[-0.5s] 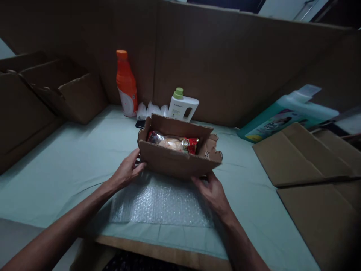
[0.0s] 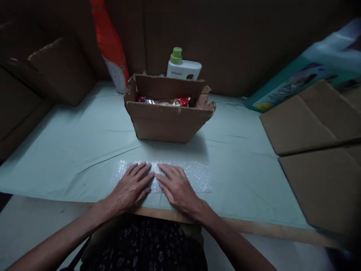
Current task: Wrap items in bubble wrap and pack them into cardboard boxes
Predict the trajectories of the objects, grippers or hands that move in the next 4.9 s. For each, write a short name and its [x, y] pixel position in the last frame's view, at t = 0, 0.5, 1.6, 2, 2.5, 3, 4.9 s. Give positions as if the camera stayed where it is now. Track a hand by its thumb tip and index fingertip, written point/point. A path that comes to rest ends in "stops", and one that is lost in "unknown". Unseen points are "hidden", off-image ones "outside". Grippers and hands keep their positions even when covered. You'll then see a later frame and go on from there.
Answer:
clear bubble wrap sheet: [162, 177] [159, 180] [162, 185] [161, 186] [162, 189] [160, 183] [188, 112]
left hand: [143, 183]/[152, 170] [118, 181]/[116, 179] [150, 201]/[152, 179] [151, 213]/[157, 194] [152, 206]/[158, 191] [148, 191]/[142, 173] [141, 133]/[125, 107]
right hand: [169, 181]/[161, 174] [198, 174]/[200, 174] [179, 227]/[179, 203] [170, 208]/[162, 203] [169, 206]/[164, 198] [165, 188]/[161, 181] unknown

